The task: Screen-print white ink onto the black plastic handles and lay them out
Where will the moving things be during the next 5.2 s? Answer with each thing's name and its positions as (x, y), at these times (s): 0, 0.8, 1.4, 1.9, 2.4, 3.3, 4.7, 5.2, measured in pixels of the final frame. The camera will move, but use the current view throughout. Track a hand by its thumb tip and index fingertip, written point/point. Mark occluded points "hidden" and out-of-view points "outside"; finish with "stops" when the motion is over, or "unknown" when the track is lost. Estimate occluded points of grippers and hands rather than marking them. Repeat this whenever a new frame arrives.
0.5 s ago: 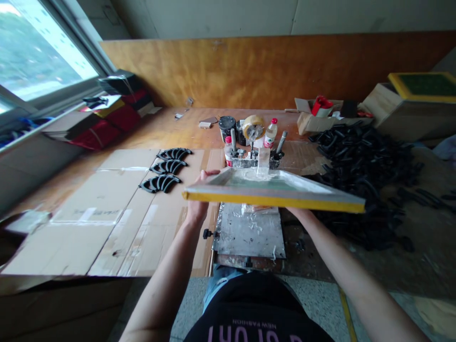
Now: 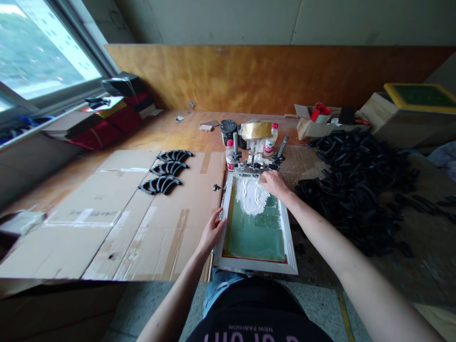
screen-printing frame with yellow edge: (255, 220) (254, 220) (272, 170) (270, 171) (270, 171) (255, 220) (271, 175) (268, 169)
small wooden squeegee: (264, 179) (257, 208) (265, 157) (265, 157) (265, 157) (262, 182) (264, 158) (264, 158)
black curved plastic handle: hidden hidden (259, 203) (216, 212) (195, 227) stops
black curved plastic handle: hidden hidden hidden hidden (274, 203) hidden (258, 203) (189, 225)
left hand: (226, 219)/(222, 210) (226, 219)/(223, 211) (210, 170)/(222, 171) (220, 215)/(222, 226) (207, 184)/(210, 192) (225, 218)/(223, 210) (212, 175)/(227, 175) (190, 230)/(194, 240)
right hand: (261, 181)/(262, 178) (257, 208)/(254, 209) (279, 189)/(278, 184) (266, 218)/(265, 218) (276, 210)/(273, 205) (261, 184)/(260, 181) (266, 204)/(265, 196) (296, 210)/(296, 207)

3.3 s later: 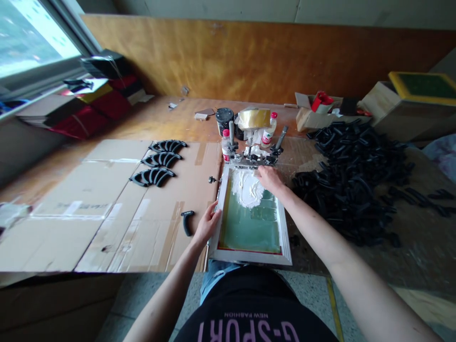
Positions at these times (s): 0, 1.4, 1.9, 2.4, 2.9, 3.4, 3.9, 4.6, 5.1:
screen-printing frame with yellow edge: (251, 213) (269, 167) (265, 161) (265, 161) (261, 199) (251, 212) (252, 213) (270, 168) (265, 161)
small wooden squeegee: (259, 174) (262, 149) (262, 149) (262, 149) (262, 149) (253, 181) (254, 198) (257, 147) (257, 147)
black curved plastic handle: hidden (255, 196) (182, 219) (182, 224) stops
black curved plastic handle: hidden hidden (302, 193) (289, 196) hidden hidden hidden (255, 196) (173, 225)
left hand: (221, 210)/(219, 203) (206, 167)/(222, 167) (185, 222)/(189, 232) unknown
right hand: (258, 176)/(257, 173) (262, 197)/(261, 189) (293, 202)/(293, 199) (287, 199)/(283, 192) unknown

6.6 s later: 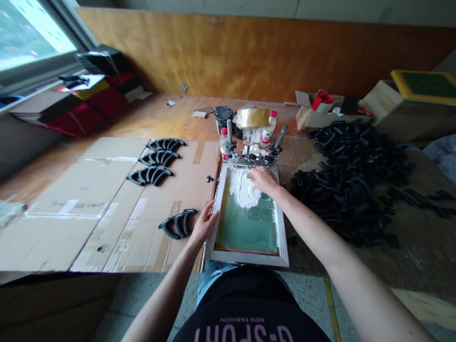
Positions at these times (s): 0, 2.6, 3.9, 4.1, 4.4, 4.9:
screen-printing frame with yellow edge: (248, 213) (263, 165) (250, 213) (250, 213) (250, 216) (270, 161)
small wooden squeegee: (252, 176) (256, 147) (253, 202) (250, 195) (250, 177) (255, 148)
left hand: (219, 212)/(215, 203) (167, 218)/(166, 233) (218, 212)/(216, 204) (217, 211)/(216, 204) (215, 209)/(214, 202) (198, 157)/(213, 160)
right hand: (251, 179)/(249, 177) (259, 200)/(251, 197) (257, 202)/(253, 207) (253, 198)/(247, 199) (249, 183)/(244, 174) (269, 190)/(268, 181)

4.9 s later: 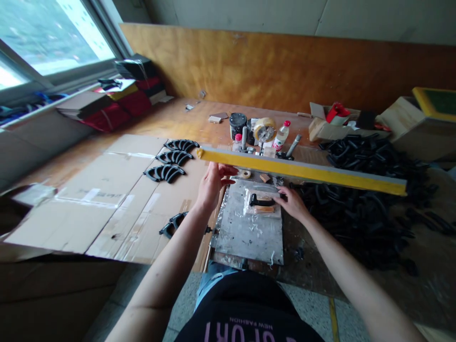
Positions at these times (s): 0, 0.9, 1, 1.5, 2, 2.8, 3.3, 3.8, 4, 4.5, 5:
screen-printing frame with yellow edge: (281, 169) (268, 161) (268, 161) (268, 161) (268, 161) (268, 161) (268, 161) (268, 161) (268, 161) (268, 161) (261, 219)
black curved plastic handle: (195, 217) (193, 215) (193, 214) (191, 214) (187, 215) (181, 215) (166, 192) stops
black curved plastic handle: (180, 219) (178, 222) (178, 221) (174, 219) (171, 218) (169, 214) (158, 189) stops
black curved plastic handle: (172, 225) (172, 225) (172, 225) (173, 225) (166, 221) (161, 214) (147, 186) (153, 192) stops
black curved plastic handle: (165, 232) (165, 232) (165, 232) (161, 229) (156, 223) (152, 214) (137, 186) (146, 193) stops
black curved plastic handle: (261, 200) (157, 245) (160, 241) (155, 238) (149, 229) (144, 219) (126, 191) (138, 196) stops
black curved plastic handle: hidden hidden hidden hidden hidden hidden hidden (310, 214) (310, 212) (255, 200) hidden
left hand: (216, 160)/(229, 164) (158, 241)/(168, 255) (162, 240)/(168, 254) (173, 238)/(175, 234) (170, 230)/(172, 226) (184, 226)/(177, 220) (165, 199)/(155, 194) (187, 221)/(178, 209) (195, 220)/(187, 212) (212, 181)/(210, 176) (223, 198)/(226, 198)
right hand: (278, 197)/(277, 189) (190, 227)/(191, 221) (189, 226)/(192, 221) (187, 230)/(193, 223) (184, 231)/(188, 224) (183, 231)/(182, 225) (205, 220)/(202, 215) (321, 217)/(313, 211) (314, 214)/(311, 211) (258, 205)/(255, 201) (294, 183)/(295, 173)

